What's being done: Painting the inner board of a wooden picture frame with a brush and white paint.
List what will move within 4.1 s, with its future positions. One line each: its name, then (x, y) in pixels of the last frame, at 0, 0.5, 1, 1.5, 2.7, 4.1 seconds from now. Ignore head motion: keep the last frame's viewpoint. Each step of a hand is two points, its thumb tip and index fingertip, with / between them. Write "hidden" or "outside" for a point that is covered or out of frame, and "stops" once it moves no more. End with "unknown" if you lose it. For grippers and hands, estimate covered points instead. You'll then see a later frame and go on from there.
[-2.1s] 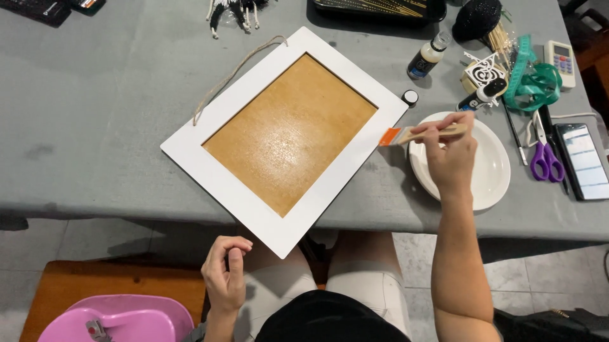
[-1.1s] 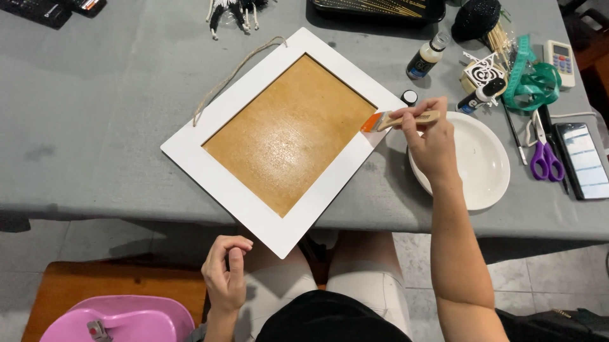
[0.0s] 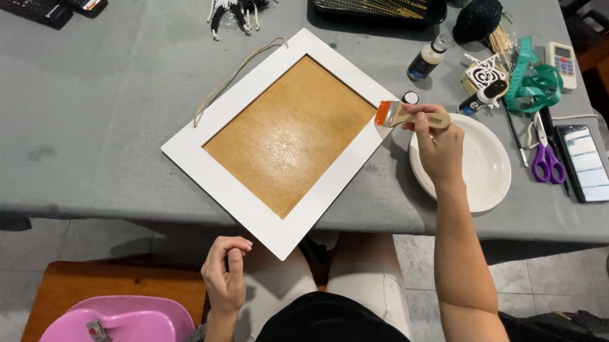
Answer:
right hand: (421, 113)/(409, 115) (418, 113)/(403, 118) (427, 112)/(412, 117) (431, 111)/(416, 116) (432, 101)/(416, 110) (437, 100)/(425, 115)

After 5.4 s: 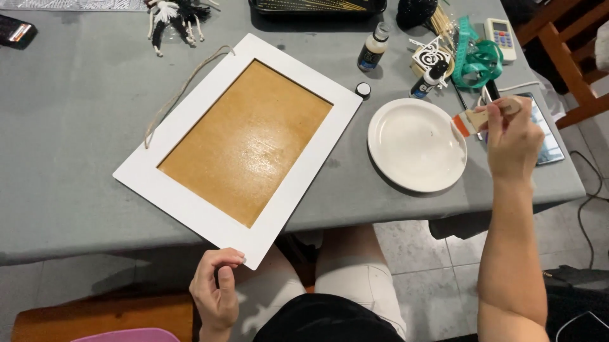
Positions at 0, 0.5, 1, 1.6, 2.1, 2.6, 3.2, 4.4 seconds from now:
wooden paintbrush with orange bristles: (483, 116) (491, 120) (497, 131) (505, 143) (504, 138) (456, 118) (439, 116) (426, 114)
left hand: (223, 267)/(239, 261) (222, 266)/(238, 261) (222, 267)/(238, 261) (228, 265)/(242, 260) (226, 266)/(241, 260) (223, 267)/(237, 261) (217, 269)/(234, 264) (211, 270)/(228, 266)
right hand: (493, 103)/(499, 107) (511, 106)/(520, 110) (513, 118)/(493, 127) (512, 117)/(527, 125) (505, 114)/(523, 122) (467, 111)/(476, 114) (451, 95)/(457, 103) (429, 94)/(436, 101)

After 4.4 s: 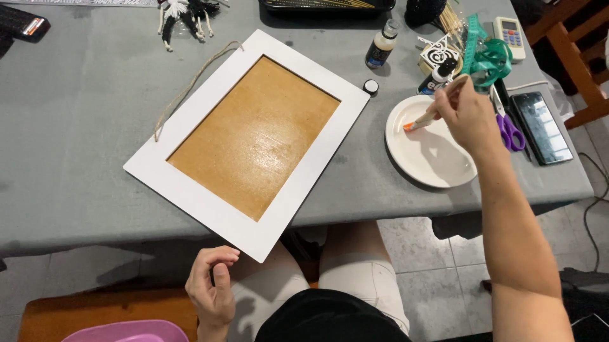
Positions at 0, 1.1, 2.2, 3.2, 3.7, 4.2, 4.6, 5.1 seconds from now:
wooden paintbrush with orange bristles: (433, 112) (316, 214) (315, 206) (321, 196) (322, 206) (302, 219) (297, 228) (301, 236)
left hand: (218, 263)/(234, 259) (217, 266)/(229, 265) (215, 268)/(226, 265) (211, 267)/(224, 265) (208, 271)/(221, 268) (220, 266)/(230, 264) (221, 261)/(230, 257) (215, 265)/(223, 262)
right hand: (436, 91)/(443, 99) (332, 223)/(343, 218) (329, 215)/(339, 210) (335, 201)/(345, 197) (338, 214)/(348, 209) (319, 229)/(326, 224) (312, 241)/(321, 232) (317, 246)/(325, 240)

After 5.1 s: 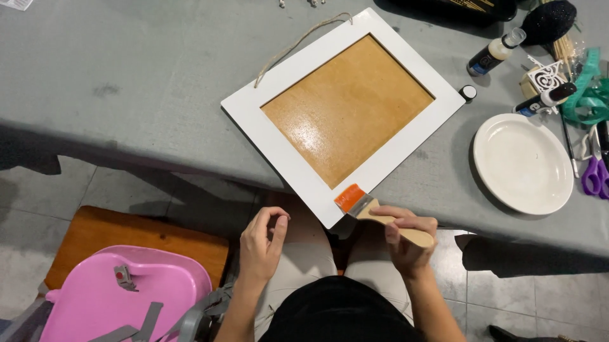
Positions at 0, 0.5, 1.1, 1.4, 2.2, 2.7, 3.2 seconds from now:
wooden paintbrush with orange bristles: (377, 214) (382, 213) (384, 208) (387, 196) (379, 218) (370, 211) (402, 215)
right hand: (392, 227)/(401, 224) (396, 229)/(409, 224) (401, 221)/(410, 218) (400, 207)/(408, 205) (395, 238)/(404, 231) (388, 233)/(394, 226) (421, 228)/(424, 224)

